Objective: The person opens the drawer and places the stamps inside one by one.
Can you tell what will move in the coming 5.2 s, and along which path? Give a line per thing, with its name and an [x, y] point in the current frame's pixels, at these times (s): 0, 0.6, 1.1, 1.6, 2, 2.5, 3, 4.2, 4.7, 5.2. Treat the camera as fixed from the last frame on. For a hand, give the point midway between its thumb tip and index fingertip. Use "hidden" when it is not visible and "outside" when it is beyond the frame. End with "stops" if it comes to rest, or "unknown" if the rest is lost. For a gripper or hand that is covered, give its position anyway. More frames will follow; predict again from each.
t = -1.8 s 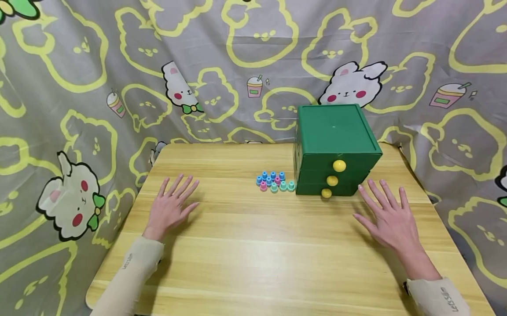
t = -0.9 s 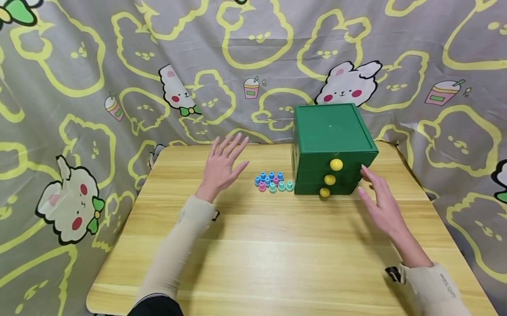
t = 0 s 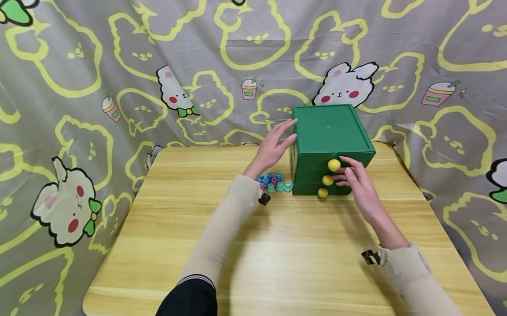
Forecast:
green drawer with yellow knob: [334, 162] [334, 162] [334, 162] [334, 161] [333, 161] [334, 163] [335, 166] [337, 171] [338, 172] [339, 175]
left hand: [297, 127] [307, 128] stops
right hand: [345, 163] [338, 162] [336, 163] [336, 163] [336, 163] [337, 166] [337, 170] [341, 179] [342, 183] [343, 186]

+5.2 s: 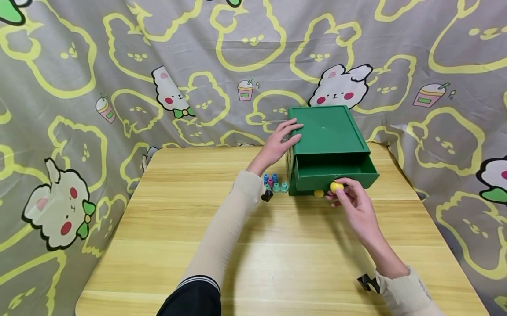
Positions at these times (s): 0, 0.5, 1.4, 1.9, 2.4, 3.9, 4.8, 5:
left hand: [304, 129] [303, 129] [303, 129] [302, 129] [296, 133] [256, 165] [255, 184] [255, 184]

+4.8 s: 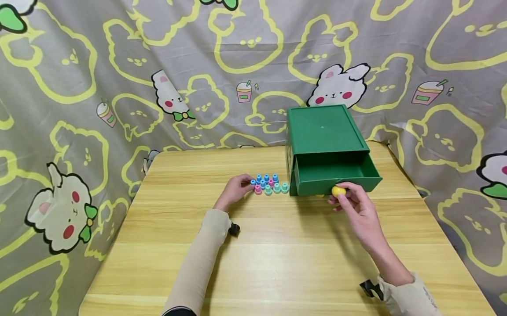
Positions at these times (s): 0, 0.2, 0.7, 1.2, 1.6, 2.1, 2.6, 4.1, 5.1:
small blue stamp: [253, 184] [254, 184] [254, 179] [261, 173] [268, 168] [275, 165] [284, 156] [311, 162] [324, 159]
left hand: [255, 185] [256, 185] [256, 180] [263, 173] [271, 169] [278, 164] [286, 155] [315, 161] [329, 159]
right hand: [340, 191] [340, 191] [340, 192] [340, 192] [340, 192] [340, 192] [341, 192] [342, 198] [343, 205]

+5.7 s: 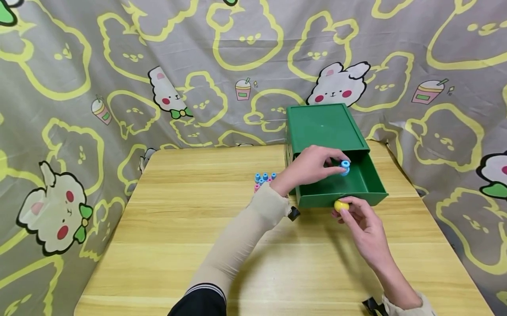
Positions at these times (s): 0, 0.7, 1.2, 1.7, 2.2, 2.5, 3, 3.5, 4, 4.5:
small blue stamp: [345, 167] [353, 173] [349, 176] stops
left hand: [351, 168] [359, 174] [354, 178] [352, 177] [353, 175] [355, 169] [343, 165] [317, 164] [285, 163] [257, 163]

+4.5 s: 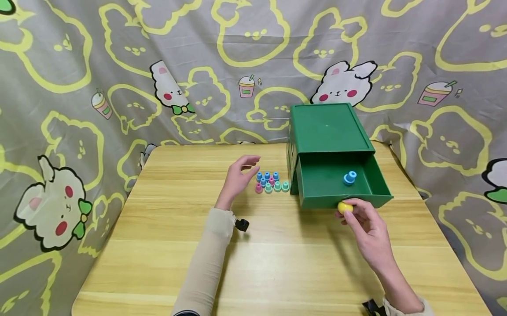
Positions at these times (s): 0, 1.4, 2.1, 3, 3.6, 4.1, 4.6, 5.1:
small blue stamp: [260, 176] [260, 176] [258, 171] [269, 158] [280, 156] [295, 154] [306, 154] [321, 159]
left hand: [260, 162] [262, 177] [259, 169] [270, 156] [281, 153] [297, 151] [309, 152] [324, 157]

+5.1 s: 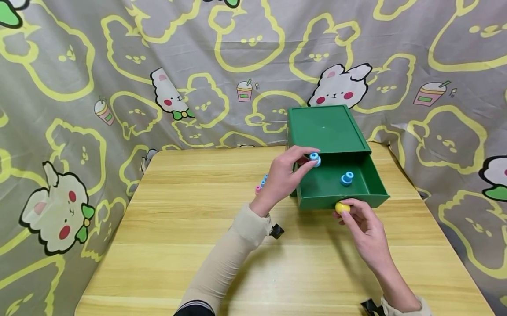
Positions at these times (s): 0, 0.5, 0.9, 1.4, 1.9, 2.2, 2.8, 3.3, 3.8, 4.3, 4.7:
small blue stamp: [314, 160] [321, 164] [323, 166] [325, 170] [326, 172] [328, 176] [327, 179] [326, 180] [325, 182] stops
left hand: [319, 158] [327, 163] [328, 166] [330, 170] [332, 173] [333, 176] [332, 179] [331, 181] [330, 183] stops

